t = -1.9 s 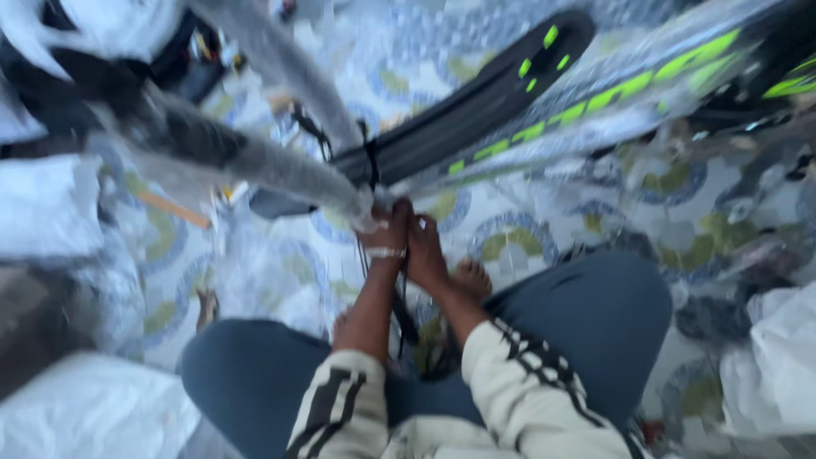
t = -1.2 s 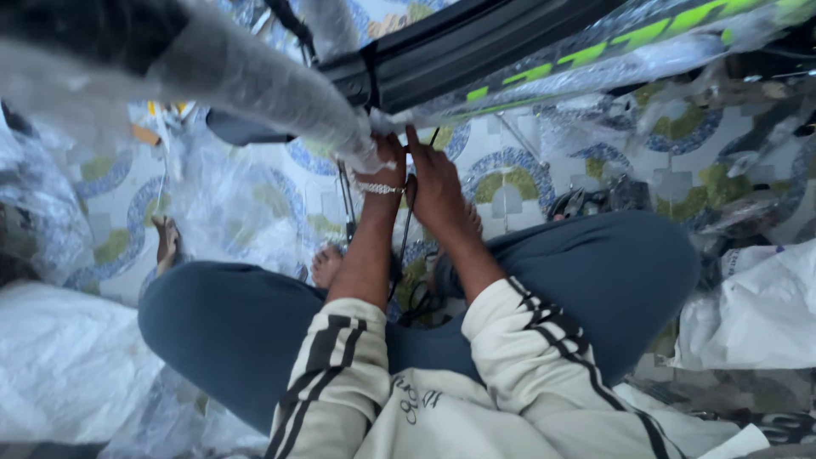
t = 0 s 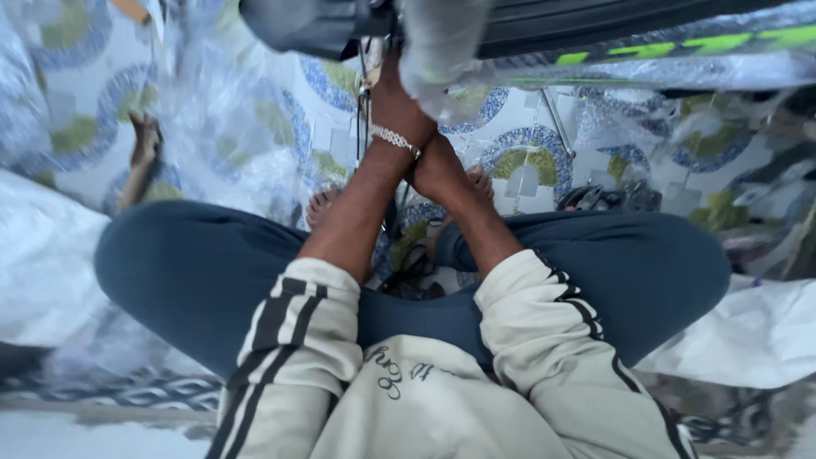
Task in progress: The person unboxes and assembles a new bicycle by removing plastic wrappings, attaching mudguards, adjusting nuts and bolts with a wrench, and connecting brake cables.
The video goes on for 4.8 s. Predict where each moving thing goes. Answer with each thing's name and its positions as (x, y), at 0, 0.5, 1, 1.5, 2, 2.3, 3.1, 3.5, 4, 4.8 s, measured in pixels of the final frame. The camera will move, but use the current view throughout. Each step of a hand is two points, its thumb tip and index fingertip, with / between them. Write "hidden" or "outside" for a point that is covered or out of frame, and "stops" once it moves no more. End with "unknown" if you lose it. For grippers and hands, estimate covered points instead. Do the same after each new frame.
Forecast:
black brake cable: (405, 194) (425, 166) (350, 129) (431, 163) (427, 135) (433, 135) (359, 120) (440, 125) (345, 181) (318, 161)
left hand: (456, 68)/(426, 25) (460, 67)/(422, 3) (454, 70)/(438, 28) (457, 81)/(442, 39) (447, 64)/(423, 29) (456, 67)/(410, 26) (452, 57)/(398, 5) (423, 138)/(413, 122) (440, 149)/(459, 125) (409, 122)/(422, 113)
right hand: (395, 154)/(399, 130) (439, 117)/(468, 78) (436, 107)/(474, 53) (451, 85)/(456, 64) (457, 87)/(463, 100) (464, 98)/(465, 103) (476, 118)/(477, 65) (477, 123)/(478, 79) (480, 153)/(478, 144) (520, 96)/(523, 87)

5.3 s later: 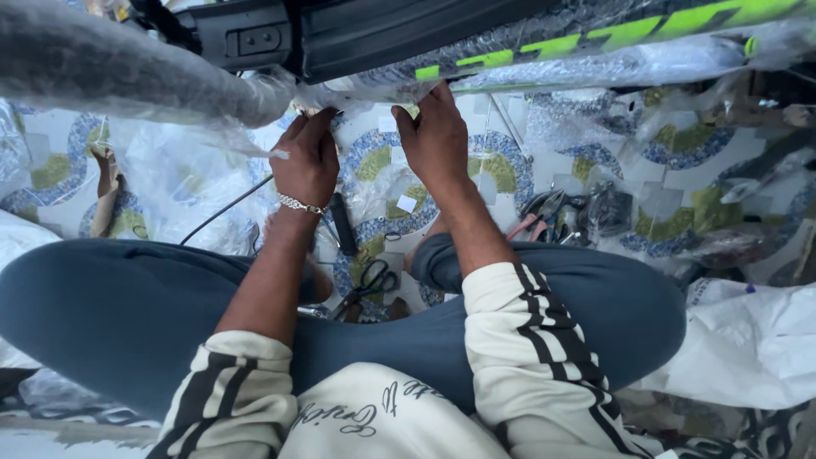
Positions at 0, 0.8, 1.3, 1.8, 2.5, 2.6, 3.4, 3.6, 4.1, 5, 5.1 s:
black brake cable: (249, 194) (259, 187) (334, 146) (334, 148) (281, 183) (274, 189) (298, 152) (291, 162) (292, 173) (340, 106) (344, 105)
left hand: (323, 132)/(331, 109) (332, 123)/(339, 106) (310, 117)/(312, 113) (306, 117)/(311, 110) (327, 127)/(333, 126) (330, 127)/(336, 126) (373, 91)/(379, 89) (383, 86)/(384, 89) (382, 103)/(379, 110) (320, 127)/(340, 108) (315, 127)/(331, 107)
right hand: (394, 110)/(402, 92) (378, 133)/(397, 100) (367, 143)/(380, 103) (362, 147)/(375, 99) (401, 128)/(400, 113) (402, 118)/(404, 119) (449, 91)/(450, 92) (450, 103)/(451, 94) (459, 88)/(458, 87) (527, 89)/(512, 73) (570, 96)/(558, 87)

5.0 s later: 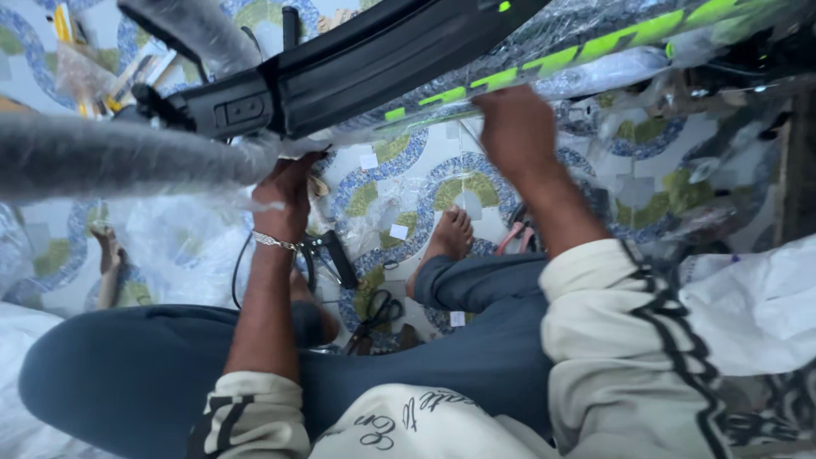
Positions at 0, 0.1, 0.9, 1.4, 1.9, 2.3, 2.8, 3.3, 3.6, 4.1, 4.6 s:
black brake cable: (319, 153) (323, 151) (399, 110) (417, 123) (306, 181) (295, 205) (311, 164) (293, 204) (496, 111) (429, 120) (431, 110)
left hand: (303, 175)/(319, 154) (298, 176)/(311, 155) (407, 210)/(410, 185) (572, 85)/(583, 65) (575, 89)/(583, 62) (570, 92)/(584, 61) (557, 82)/(577, 46) (537, 30)/(538, 2) (547, 45)/(546, 20) (552, 99)/(552, 71) (542, 104)/(553, 59)
right hand: (489, 111)/(472, 99) (528, 111)/(516, 105) (572, 142)/(562, 135) (591, 96)/(598, 94) (583, 93)/(594, 56) (575, 91)/(587, 77) (564, 90)/(577, 73) (568, 66)/(584, 30) (562, 63)/(575, 39) (572, 108)/(565, 89) (556, 131)/(571, 113)

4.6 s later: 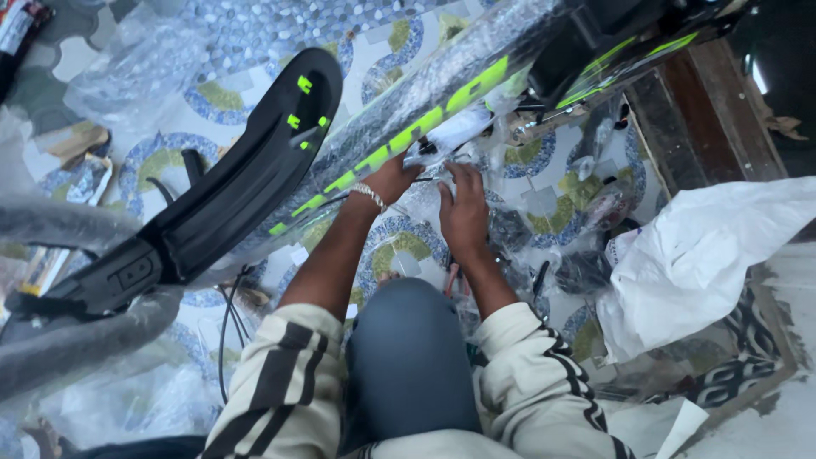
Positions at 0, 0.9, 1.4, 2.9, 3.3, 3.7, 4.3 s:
black brake cable: (334, 200) (327, 213) (307, 224) hidden (236, 290) (301, 219) (329, 198)
left hand: (426, 167)/(420, 131) (396, 212)/(408, 195) (398, 176)/(391, 178) (395, 183)/(403, 162) (395, 167)/(410, 144) (396, 150)/(408, 134) (424, 138)/(427, 119)
right hand: (442, 186)/(447, 169) (425, 196)/(426, 189) (438, 157)/(446, 145) (431, 157)/(434, 138) (440, 141)/(433, 129) (440, 140)/(444, 131) (468, 134)/(469, 128)

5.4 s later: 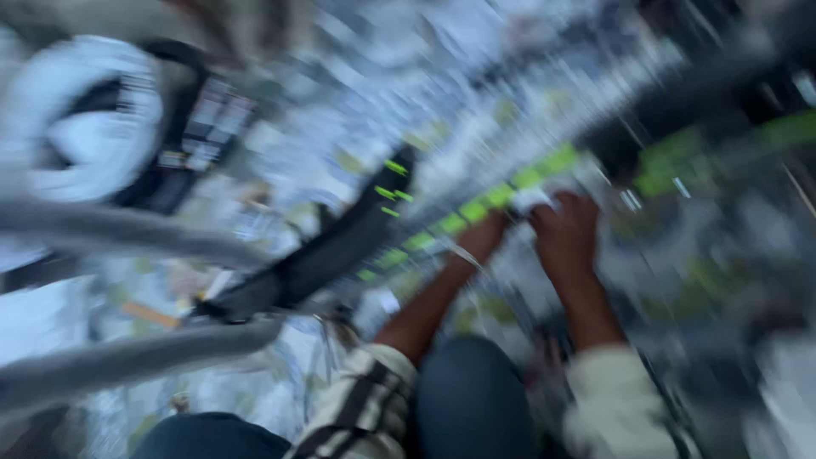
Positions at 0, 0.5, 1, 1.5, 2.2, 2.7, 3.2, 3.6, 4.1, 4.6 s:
black brake cable: hidden (428, 252) (415, 262) (453, 247) (435, 258) (434, 251) (400, 273) (442, 264) (447, 257) (447, 257)
left hand: (508, 216)/(506, 208) (492, 228)/(495, 224) (467, 242)/(463, 237) (493, 229)/(489, 227) (466, 241)/(471, 235) (433, 256)/(435, 246) (498, 231)/(495, 209) (430, 268)/(437, 257) (437, 303)/(438, 273) (391, 314)/(383, 295)
right hand: (533, 221)/(535, 213) (536, 228)/(531, 218) (542, 232)/(539, 217) (579, 235)/(578, 215) (597, 221)/(589, 217) (617, 199)/(604, 194) unknown

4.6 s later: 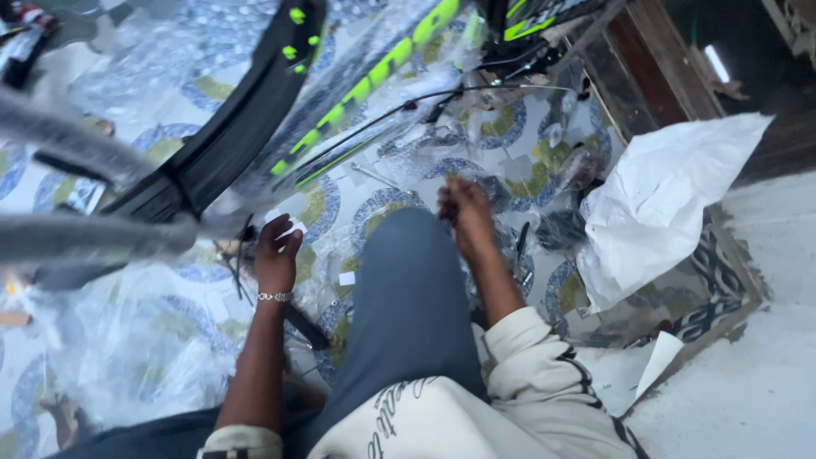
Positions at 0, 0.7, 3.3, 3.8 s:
black and green bicycle frame in plastic wrap: (351, 92) (351, 92) outside (569, 146)
right hand: (454, 179)/(449, 177) (348, 179)/(329, 154) outside (225, 13)/outside

